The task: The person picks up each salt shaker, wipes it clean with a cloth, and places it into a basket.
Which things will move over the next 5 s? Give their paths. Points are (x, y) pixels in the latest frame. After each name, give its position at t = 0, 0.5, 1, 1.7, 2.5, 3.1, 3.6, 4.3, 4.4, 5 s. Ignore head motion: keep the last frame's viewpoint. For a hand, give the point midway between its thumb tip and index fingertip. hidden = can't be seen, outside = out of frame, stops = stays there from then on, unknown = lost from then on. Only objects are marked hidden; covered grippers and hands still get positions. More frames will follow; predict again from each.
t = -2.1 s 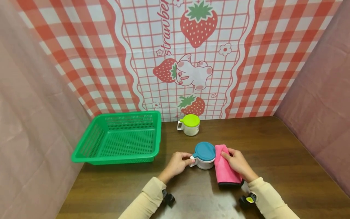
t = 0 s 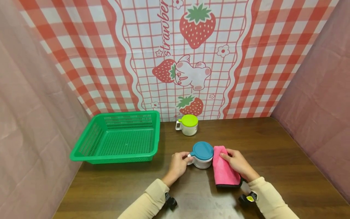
salt shaker with blue lid: (202, 155) (201, 154) (199, 152) (197, 152) (198, 155) (197, 156) (197, 156) (196, 157) stops
pink cloth: (225, 167) (225, 167) (226, 168) (226, 169) (225, 167) (223, 163) (218, 160) (217, 158) (217, 157) (210, 151)
right hand: (222, 152) (223, 153) (223, 153) (224, 152) (221, 151) (217, 149) (210, 148) (204, 154) (203, 154) (196, 148)

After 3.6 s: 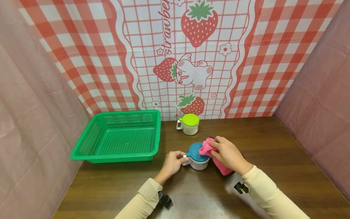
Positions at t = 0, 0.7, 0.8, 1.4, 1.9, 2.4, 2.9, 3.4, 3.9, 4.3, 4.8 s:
pink cloth: (220, 160) (219, 158) (218, 157) (211, 151) (212, 151) (216, 153) (221, 159) (216, 161) (209, 158) (207, 156) (207, 154)
right hand: (212, 148) (205, 154) (205, 154) (197, 148) (199, 141) (206, 141) (209, 147) (203, 151) (196, 149) (194, 146) (196, 143)

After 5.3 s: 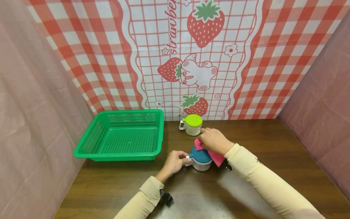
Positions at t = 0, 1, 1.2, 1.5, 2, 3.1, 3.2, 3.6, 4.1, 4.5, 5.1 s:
pink cloth: (213, 154) (221, 159) (223, 161) (223, 164) (218, 166) (213, 158) (216, 159) (224, 164) (232, 168) (236, 171) (240, 174)
right hand: (205, 142) (212, 147) (213, 149) (212, 152) (207, 155) (204, 146) (207, 147) (213, 151) (220, 154) (224, 156) (228, 158)

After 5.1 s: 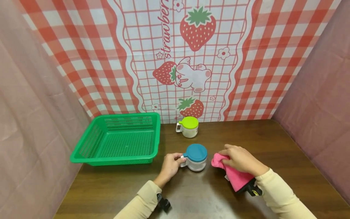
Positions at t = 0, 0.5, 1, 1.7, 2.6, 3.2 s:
salt shaker with blue lid: (196, 158) (194, 152) (188, 142) (167, 125) (138, 118) (127, 122)
pink cloth: (235, 173) (236, 175) (237, 174) (232, 167) (228, 159) (231, 160)
left hand: (189, 157) (186, 152) (179, 142) (159, 126) (130, 119) (122, 122)
right hand: (223, 158) (224, 161) (225, 158) (225, 152) (228, 146) (230, 146)

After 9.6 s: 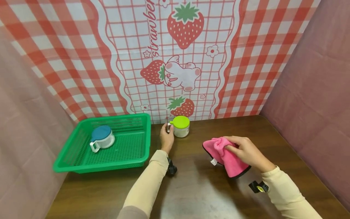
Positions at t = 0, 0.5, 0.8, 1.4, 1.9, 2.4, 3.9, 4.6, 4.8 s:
salt shaker with lime green lid: (181, 127) (181, 126) (181, 126) (182, 127) (183, 127) (183, 127) (194, 139) (194, 152) (193, 152)
left hand: (173, 124) (174, 122) (175, 122) (177, 125) (177, 126) (178, 126) (186, 134) (186, 145) (186, 146)

